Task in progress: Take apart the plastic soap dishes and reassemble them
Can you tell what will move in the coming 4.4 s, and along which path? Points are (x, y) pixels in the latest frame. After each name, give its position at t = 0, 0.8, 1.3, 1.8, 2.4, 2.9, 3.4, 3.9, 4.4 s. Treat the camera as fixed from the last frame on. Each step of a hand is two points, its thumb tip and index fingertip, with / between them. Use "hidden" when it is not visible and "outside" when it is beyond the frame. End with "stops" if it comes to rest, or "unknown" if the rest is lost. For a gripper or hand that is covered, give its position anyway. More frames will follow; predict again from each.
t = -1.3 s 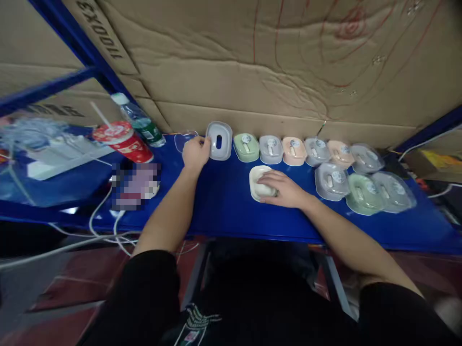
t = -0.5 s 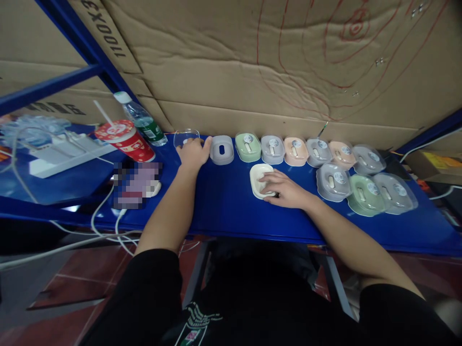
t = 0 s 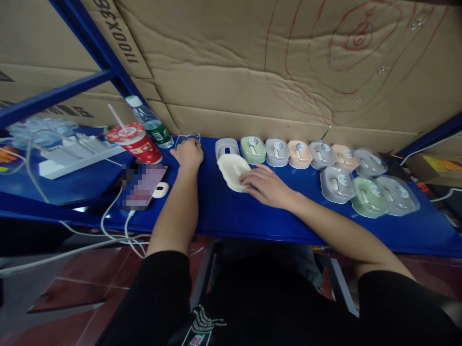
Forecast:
grey slotted soap dish tray: (227, 149) (206, 148) (208, 148) (214, 148) (216, 146) (214, 143) (224, 144) stops
cream soap dish base: (235, 172) (218, 153) (226, 157) (234, 153) (239, 156) stops
green slotted soap dish tray: (253, 150) (253, 150) (253, 150) (253, 150) (257, 149) (256, 165) (265, 176) stops
clear soap dish lid: (253, 147) (253, 147) (253, 147) (253, 147) (258, 146) (256, 162) (279, 155) (204, 125) (191, 143)
left hand: (198, 146)/(199, 145) (200, 150)/(198, 143) (200, 149)/(199, 145) (206, 147)/(205, 145) (213, 140)/(207, 141) (218, 146)/(209, 143) (238, 148)/(230, 133) (188, 132)/(189, 127) (180, 136)/(172, 140)
right hand: (242, 190)/(240, 188) (235, 167)/(232, 166) (235, 168)/(235, 163) (237, 162)/(242, 155) (245, 159)/(249, 144) (251, 180)/(251, 166) (278, 166)/(276, 155) (265, 179)/(267, 158) (258, 194)/(257, 173)

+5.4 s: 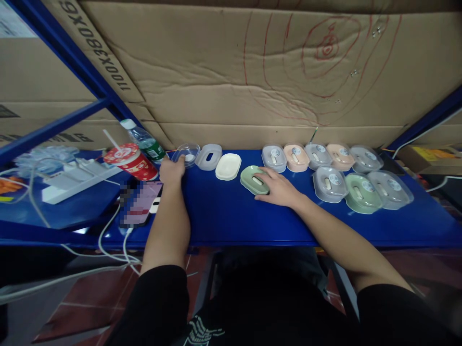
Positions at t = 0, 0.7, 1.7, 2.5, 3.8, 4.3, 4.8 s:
green slotted soap dish tray: (255, 180) (256, 166) (255, 161) stops
cream soap dish base: hidden hidden (252, 175) (223, 151) (230, 156) stops
left hand: (182, 155)/(171, 155) (253, 176)/(240, 147) (256, 181)/(255, 165) (226, 168)/(224, 168) (227, 171)/(233, 159) (233, 168)/(235, 163) (260, 186)/(256, 177)
right hand: (255, 199)/(252, 176) (257, 183)/(255, 169) (259, 181)/(262, 172) (260, 179)/(265, 171) (258, 181)/(263, 172) (256, 183)/(261, 173) (258, 182)/(252, 162)

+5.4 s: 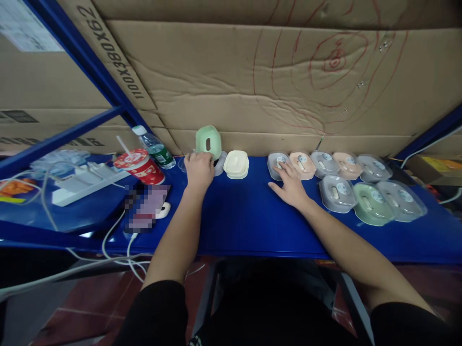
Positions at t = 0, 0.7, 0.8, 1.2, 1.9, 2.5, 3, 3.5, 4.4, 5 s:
green slotted soap dish tray: (209, 143) (214, 157) (213, 158) (215, 158) (217, 158) (217, 158) (217, 159) (218, 156) (218, 162) (218, 162)
grey slotted soap dish tray: (278, 166) (278, 166) (277, 167) (278, 171) (271, 175) (270, 176) (270, 176) (270, 176) (262, 178) (270, 179)
clear soap dish lid: (278, 162) (278, 162) (277, 163) (278, 167) (271, 170) (270, 171) (270, 171) (270, 170) (220, 146) (191, 159)
left hand: (212, 162)/(214, 159) (212, 171)/(212, 166) (216, 171)/(212, 165) (219, 169)/(212, 162) (222, 169)/(213, 159) (221, 168)/(213, 165) (220, 169)/(212, 164) (232, 166)/(227, 159) (203, 152)/(206, 150) (178, 156)/(180, 160)

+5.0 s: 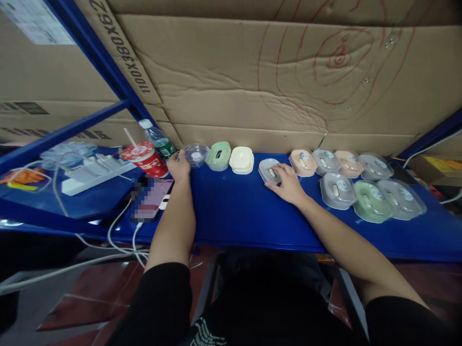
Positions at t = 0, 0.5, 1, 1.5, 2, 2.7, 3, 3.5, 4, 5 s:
grey slotted soap dish tray: (271, 172) (273, 169) (269, 162) (247, 135) (215, 145) (217, 150) (215, 149) (213, 149) (217, 151) (217, 151)
cream soap dish base: hidden hidden (265, 178) (266, 174) (266, 175) (267, 161) (247, 151) (238, 155) stops
peach slotted soap dish tray: (303, 163) (303, 163) (303, 163) (303, 163) (303, 163) (303, 163) (303, 163) (303, 163) (289, 164) (270, 182)
clear soap dish lid: (304, 160) (304, 160) (304, 160) (304, 160) (304, 160) (304, 160) (304, 160) (304, 160) (290, 160) (195, 134)
left hand: (182, 151)/(184, 155) (176, 146)/(178, 146) (268, 187)/(265, 176) (232, 160)/(237, 158) (217, 159)/(215, 156) (220, 163)/(219, 161) (221, 163)/(219, 155) (228, 160)/(224, 153) (257, 183)/(258, 175) (180, 144)/(182, 139)
right hand: (266, 184)/(270, 169) (270, 178)/(273, 174) (273, 174)/(278, 172) (261, 188)/(263, 172) (269, 192)/(266, 174) (267, 178)/(269, 176) (249, 167)/(250, 164) (244, 164)/(247, 152) (282, 176)/(289, 162) (271, 188)/(273, 163)

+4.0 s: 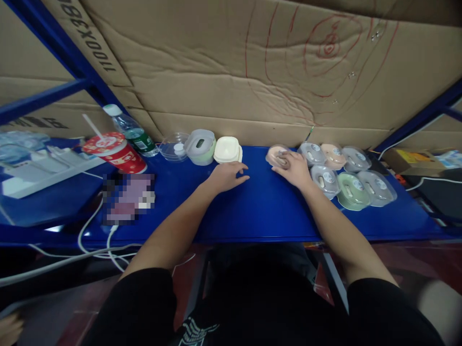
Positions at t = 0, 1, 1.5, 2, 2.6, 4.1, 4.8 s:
peach slotted soap dish tray: (278, 158) (260, 177) (259, 176) (260, 175) (258, 176) (241, 137) (202, 139)
clear soap dish lid: (279, 154) (176, 125) (174, 146) stops
left hand: (246, 177)/(247, 170) (159, 136)/(161, 131) (171, 140)/(173, 138) unknown
right hand: (272, 170)/(278, 155) (261, 182)/(263, 157) (261, 189)/(259, 165) (260, 190)/(261, 159) (260, 191)/(257, 165) (278, 157)/(273, 157) (269, 181)/(268, 181)

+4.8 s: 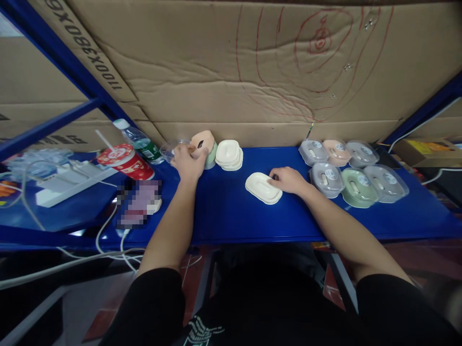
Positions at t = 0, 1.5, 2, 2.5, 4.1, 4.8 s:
cream soap dish base: (263, 187) (228, 149) stops
grey slotted soap dish tray: (326, 181) (326, 181) (326, 181) (315, 180) (267, 182) (270, 172)
clear soap dish lid: (328, 177) (328, 177) (328, 177) (316, 176) (175, 150) (174, 151)
right hand: (270, 181)/(269, 181) (260, 172)/(261, 162) (302, 168)/(309, 154) (302, 177)/(309, 157) (273, 199)/(271, 170) (281, 176)/(279, 171)

